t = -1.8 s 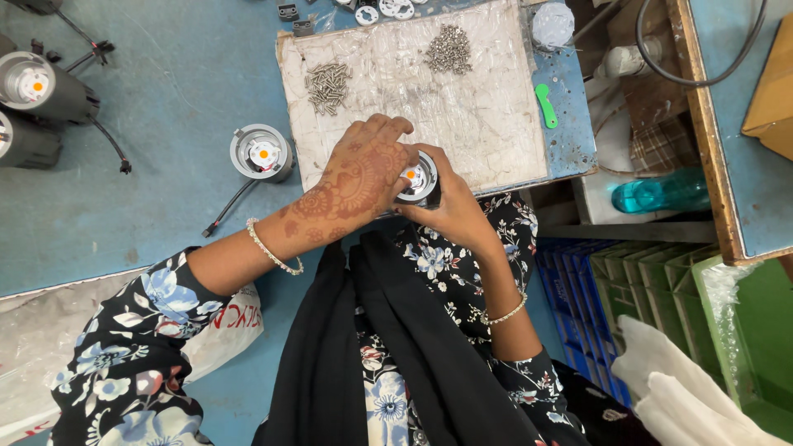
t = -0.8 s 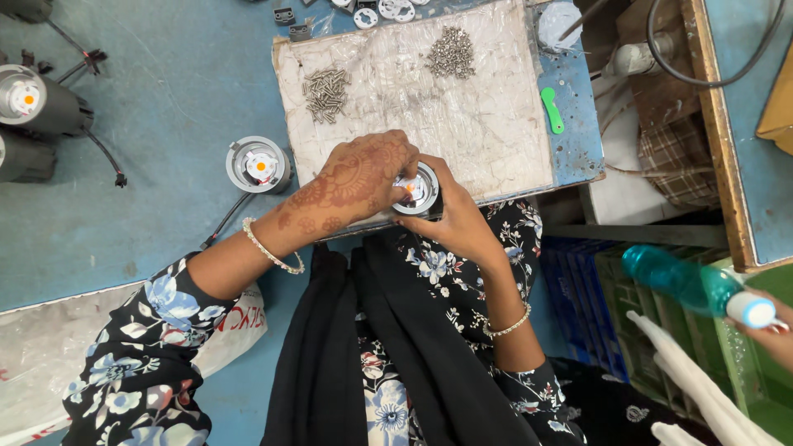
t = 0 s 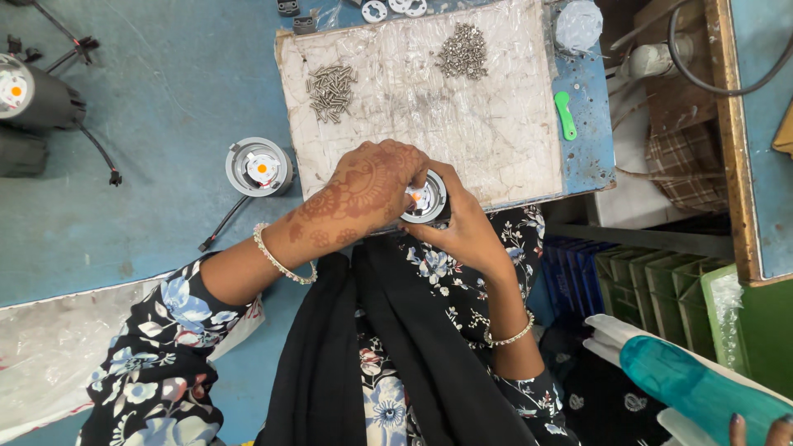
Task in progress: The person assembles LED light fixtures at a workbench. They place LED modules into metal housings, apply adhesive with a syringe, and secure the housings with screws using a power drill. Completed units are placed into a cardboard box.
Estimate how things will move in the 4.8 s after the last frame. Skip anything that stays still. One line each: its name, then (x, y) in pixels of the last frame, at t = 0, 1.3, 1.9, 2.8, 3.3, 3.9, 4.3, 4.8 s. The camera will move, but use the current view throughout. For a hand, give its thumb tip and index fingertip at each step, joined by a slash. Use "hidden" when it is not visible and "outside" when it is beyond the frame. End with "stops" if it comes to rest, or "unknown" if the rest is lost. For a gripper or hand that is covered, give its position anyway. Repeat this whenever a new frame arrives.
green electric screwdriver: hidden outside outside outside outside outside (690, 62) (621, 119)
left hand: (407, 202)/(413, 183) (413, 209)/(411, 187) (406, 208)/(410, 190) (411, 211)/(411, 188) (412, 208)/(412, 190) (423, 186)/(418, 176) (428, 177)/(423, 165) (422, 177)/(425, 160)
right hand: (405, 228)/(420, 169) (443, 78)/(452, 73) (567, 73)/(567, 61) (561, 35)/(585, 52) (573, 69)/(596, 52) outside outside (786, 108)/(646, 36)

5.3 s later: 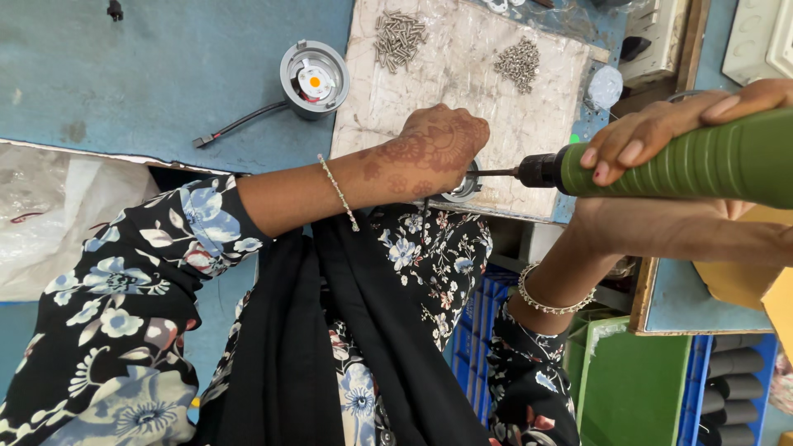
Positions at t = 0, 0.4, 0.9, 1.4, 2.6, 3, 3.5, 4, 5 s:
green electric screwdriver: (675, 161) (658, 160) (676, 141) (692, 188) (739, 112) (739, 181) (720, 226) (715, 220) (702, 207)
left hand: (460, 155)/(470, 146) (463, 157)/(475, 143) (463, 166)/(470, 145) (438, 212)/(484, 142) (505, 22)/(505, 33) (512, 160)/(520, 153) (478, 227)/(502, 188) (484, 223)/(509, 181) (440, 221)/(462, 184)
right hand: (777, 194)/(696, 117) (716, 197)/(660, 134) outside/(729, 92) outside/(778, 152) outside/(769, 76) outside outside outside outside/(788, 170)

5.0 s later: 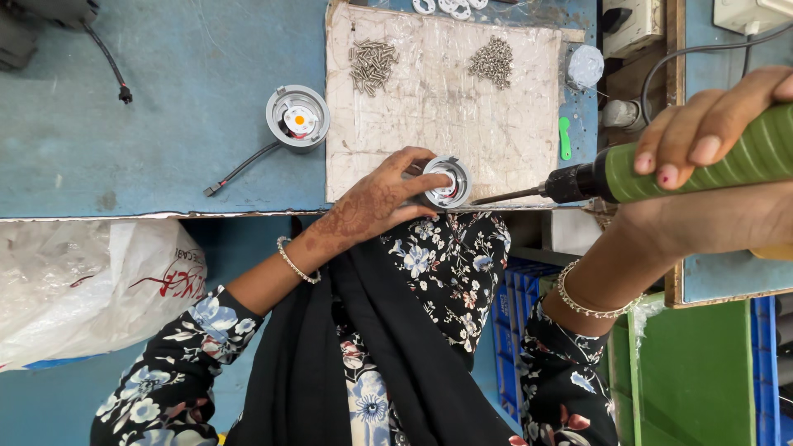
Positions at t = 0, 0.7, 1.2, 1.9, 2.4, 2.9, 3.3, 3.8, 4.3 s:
green electric screwdriver: (682, 161) (676, 161) (659, 166) (638, 168) (636, 165) (659, 175) (730, 148) (675, 108) (644, 85)
left hand: (434, 222)/(447, 182) (433, 220)/(441, 188) (432, 220)/(437, 190) (431, 216)/(438, 192) (430, 217)/(437, 189) (426, 212)/(432, 186) (433, 220)/(440, 154) (437, 219)/(447, 151) (436, 218)/(448, 151)
right hand: outside/(760, 108) outside/(756, 107) (696, 219)/(616, 172) (773, 273)/(628, 145) (693, 237)/(614, 134) (560, 138)/(587, 133) (660, 95)/(662, 89) (600, 76)/(615, 72) (568, 84)/(591, 63)

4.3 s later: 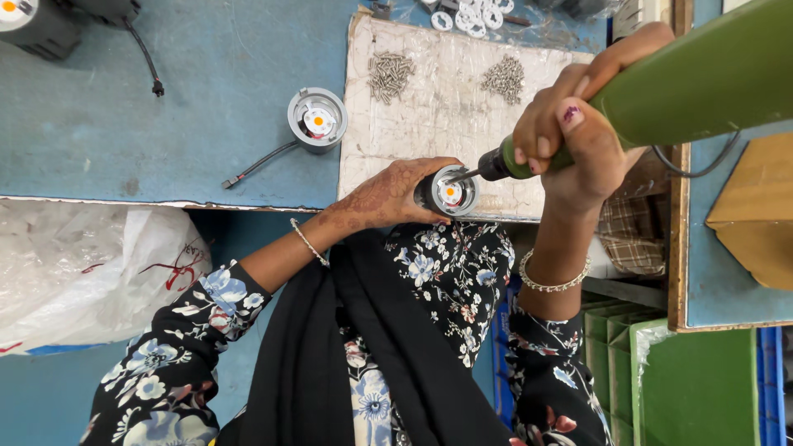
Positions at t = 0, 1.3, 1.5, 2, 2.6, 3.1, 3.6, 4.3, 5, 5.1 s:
grey cylindrical LED housing with cable: (450, 192) (462, 193) (453, 185) (447, 178) (445, 175) (446, 176) (451, 177) (441, 181) (452, 177) (451, 176)
green electric screwdriver: (644, 102) (779, 38) stops
small black cable clamp: hidden hidden hidden hidden hidden hidden outside (458, 179) (465, 183) (466, 183)
left hand: (447, 227)/(461, 164) (464, 180)/(455, 153) (454, 233)/(482, 149) (447, 211)/(471, 155) (455, 199)/(468, 156) (458, 201)/(469, 167) (455, 211)/(475, 163) (455, 211)/(474, 155) (456, 196)/(461, 177) (457, 197)/(461, 179)
right hand: (578, 103)/(599, 85) (474, 203)/(480, 177) (485, 193)/(468, 180) (467, 197)/(467, 185) (453, 228)/(444, 210) (402, 14)/(408, 11) (424, 22)/outside (458, 191)/(467, 185) (477, 130)/(474, 123) (452, 102)/(448, 90)

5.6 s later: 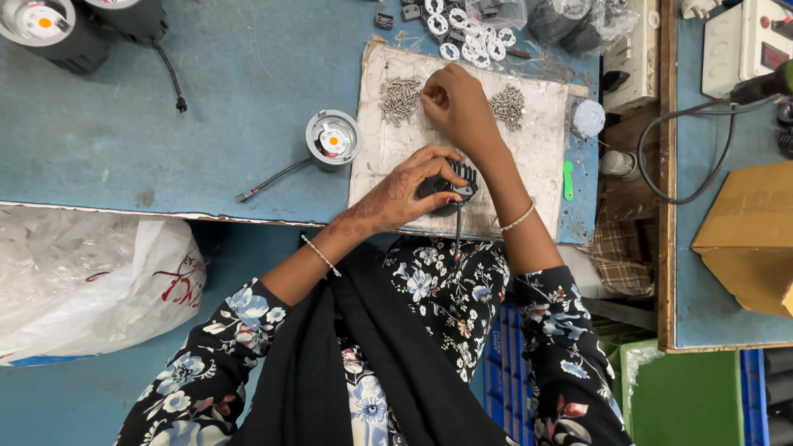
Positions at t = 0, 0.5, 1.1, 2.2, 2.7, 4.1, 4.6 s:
small silver screw: hidden (481, 166) (472, 187) (471, 187) hidden hidden hidden
right hand: (424, 102)/(430, 96) (479, 148)/(478, 147) (478, 189)/(481, 185) (474, 192)/(479, 181) (479, 196)/(478, 182) (457, 122)/(451, 108) (429, 96)/(429, 88)

